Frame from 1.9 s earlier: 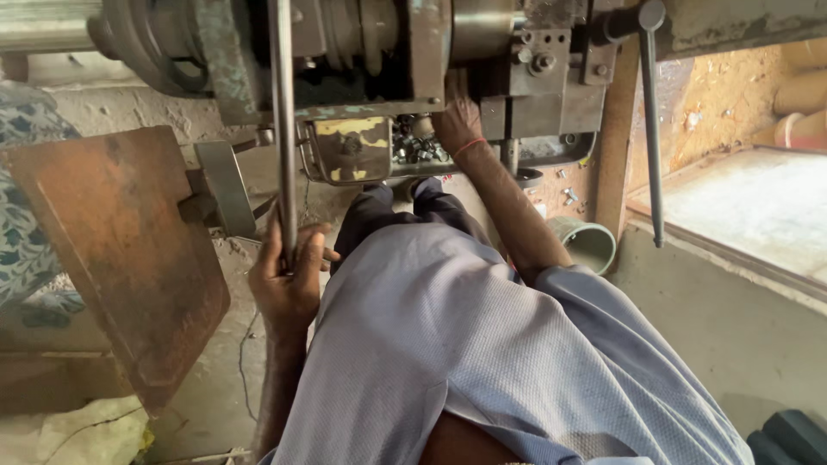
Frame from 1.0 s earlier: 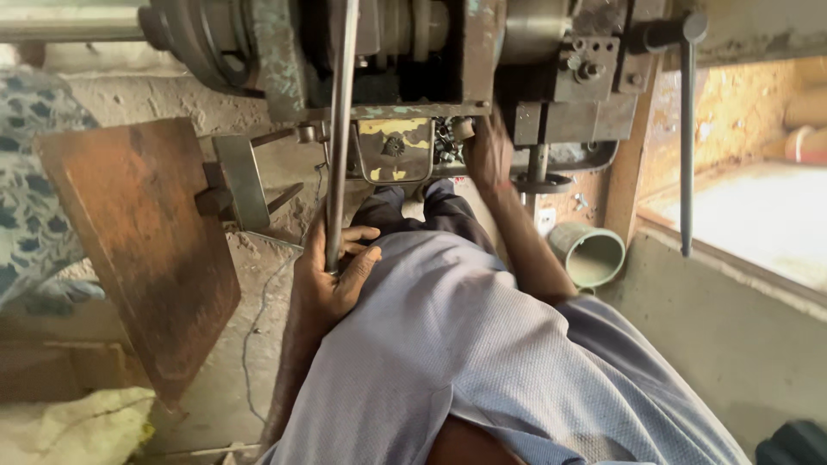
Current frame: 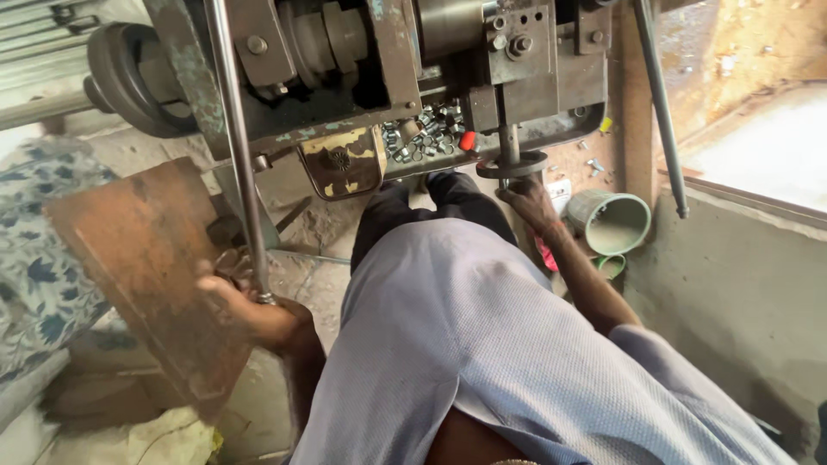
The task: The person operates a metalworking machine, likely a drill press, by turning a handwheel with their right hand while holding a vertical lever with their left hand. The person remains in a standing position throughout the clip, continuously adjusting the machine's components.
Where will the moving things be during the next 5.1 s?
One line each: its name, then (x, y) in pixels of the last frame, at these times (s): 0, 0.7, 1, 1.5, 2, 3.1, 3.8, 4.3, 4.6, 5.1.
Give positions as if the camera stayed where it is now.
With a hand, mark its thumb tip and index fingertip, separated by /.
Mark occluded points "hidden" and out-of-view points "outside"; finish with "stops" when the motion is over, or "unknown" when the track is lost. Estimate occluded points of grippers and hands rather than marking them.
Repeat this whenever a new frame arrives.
long steel lever with black knob: (240, 145) (159, 139) (150, 136) (142, 136) (127, 143) (111, 118) (113, 125) stops
dark metal handwheel: (512, 164) (507, 162) (513, 154) (524, 144) (537, 129) (558, 89) (573, 52) (565, 57) (564, 58) (562, 67)
left hand: (220, 290)/(214, 262) (98, 317)/(74, 285) (85, 318)/(72, 290) (82, 342)/(83, 318) (65, 349)/(77, 333) (25, 319)/(36, 299) (24, 329)/(18, 301) (20, 324)/(5, 305) (21, 329)/(5, 302) (23, 328)/(12, 301)
right hand: (503, 191)/(510, 179) (465, 181)/(470, 177) (468, 182)/(475, 179) (460, 176)/(465, 172) (457, 183)/(464, 187) (524, 189)/(517, 178) (542, 177)/(510, 185) (554, 172)/(513, 187) (560, 168)/(519, 190) (561, 165)/(522, 191)

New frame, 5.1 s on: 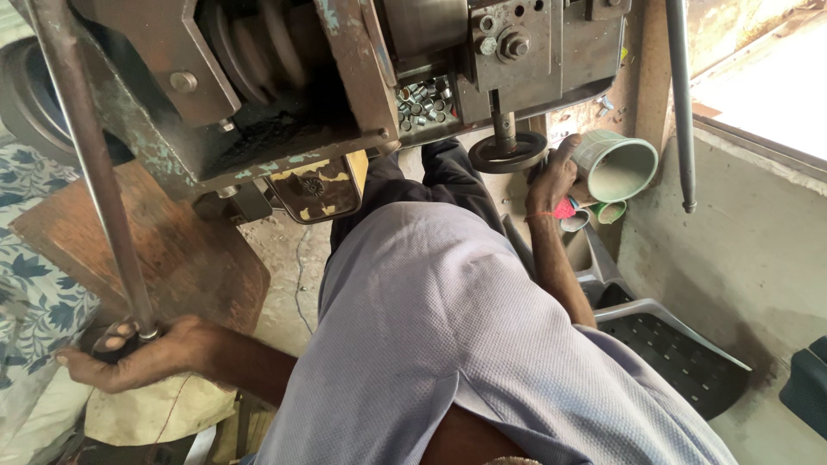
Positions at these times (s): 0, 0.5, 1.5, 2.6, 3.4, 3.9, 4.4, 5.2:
left hand: (71, 367)/(60, 340) (68, 349)/(84, 334) (71, 363)/(73, 339) (71, 368)/(74, 343) (68, 361)/(75, 343) (69, 370)/(59, 347) (58, 365)/(72, 351) (68, 361)/(76, 347)
right hand: (581, 140)/(538, 168) (531, 153)/(524, 151) (527, 158)/(522, 150) (571, 144)/(535, 175) (500, 183)/(495, 192) (463, 172)/(469, 171) (495, 167)/(487, 186) (565, 133)/(535, 169)

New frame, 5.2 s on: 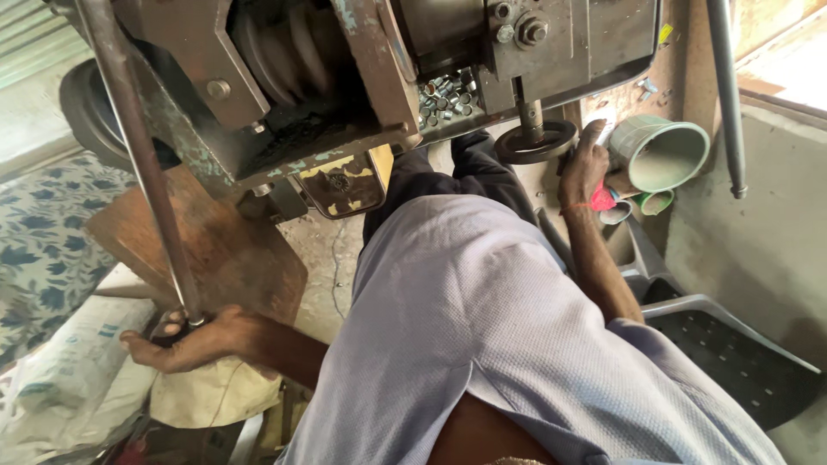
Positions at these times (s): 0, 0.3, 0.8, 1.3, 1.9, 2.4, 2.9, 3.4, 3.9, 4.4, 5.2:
long steel lever with black knob: (145, 160) (152, 166) (157, 170) (154, 172) stops
left hand: (124, 345)/(131, 332) (118, 340)/(130, 331) (150, 347)/(150, 327) (125, 346)/(124, 330) (129, 350)/(123, 329) (130, 349)/(124, 331) (127, 347)/(122, 329) (130, 347)/(124, 329) (122, 349)/(120, 327) stops
right hand: (598, 123)/(566, 161) (489, 163)/(496, 158) (514, 150)/(515, 149) (557, 156)/(549, 157) (601, 132)/(556, 154) (601, 130)/(570, 169) (558, 158)/(555, 159) (517, 157)/(518, 153) (504, 168)/(504, 161) (603, 132)/(561, 161) (544, 143)/(542, 146)

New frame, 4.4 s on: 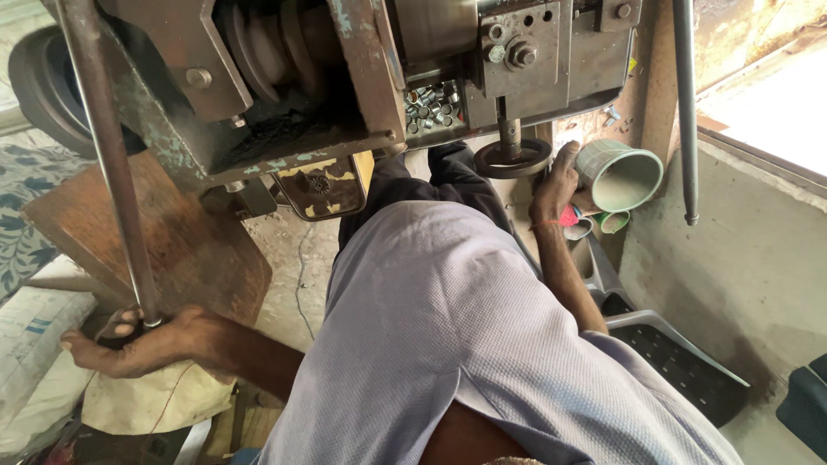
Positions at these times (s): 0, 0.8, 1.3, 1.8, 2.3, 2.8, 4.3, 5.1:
left hand: (73, 351)/(67, 331) (70, 349)/(70, 329) (90, 350)/(88, 330) (74, 353)/(75, 331) (73, 351)/(82, 330) (77, 346)/(109, 338) (78, 352)/(75, 331) (74, 350)/(98, 337)
right hand: (578, 145)/(537, 171) (521, 153)/(519, 155) (505, 157)/(494, 156) (487, 166)/(485, 155) (577, 144)/(537, 158) (554, 153)/(530, 186) (520, 163)/(510, 180) (568, 142)/(535, 175)

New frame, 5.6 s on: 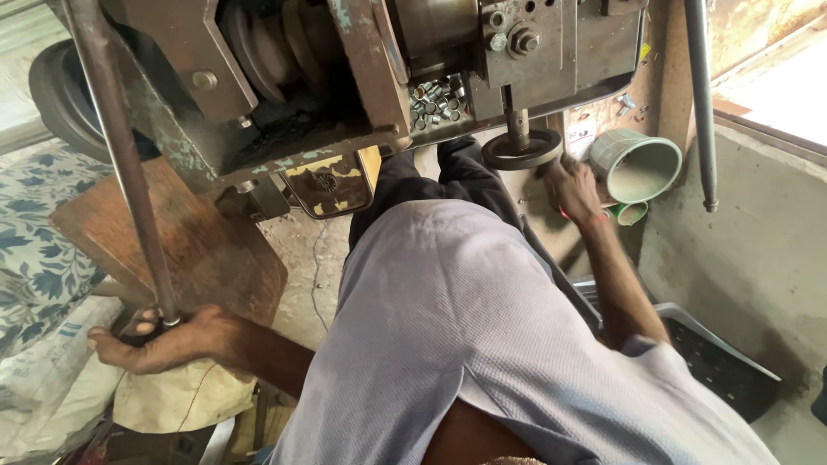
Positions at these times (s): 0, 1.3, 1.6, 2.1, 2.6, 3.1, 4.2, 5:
right hand: (546, 169)/(538, 173) (577, 139)/(538, 162) (583, 133)/(551, 171) (586, 137)/(549, 167) (573, 142)/(549, 181) (533, 184)/(525, 185) (552, 154)/(533, 171) (568, 146)/(542, 179)

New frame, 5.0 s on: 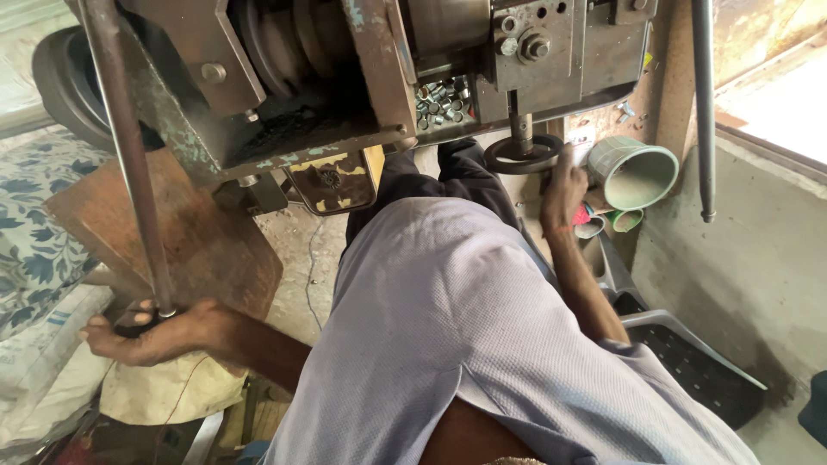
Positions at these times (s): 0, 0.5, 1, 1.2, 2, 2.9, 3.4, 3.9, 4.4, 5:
left hand: (90, 338)/(93, 318) (113, 340)/(116, 323) (96, 342)/(96, 323) (91, 341)/(101, 322) (92, 342)/(101, 320) (96, 345)/(94, 322) (104, 347)/(106, 322) (96, 345)/(114, 324) (95, 344)/(112, 318) (100, 344)/(107, 321)
right hand: (571, 147)/(543, 180) (547, 169)/(538, 174) (484, 162)/(491, 157) (545, 168)/(535, 166) (588, 140)/(548, 167) (544, 168)/(538, 174) (502, 160)/(504, 159) (499, 174)/(501, 180) (588, 140)/(545, 158) (508, 169)/(512, 185)

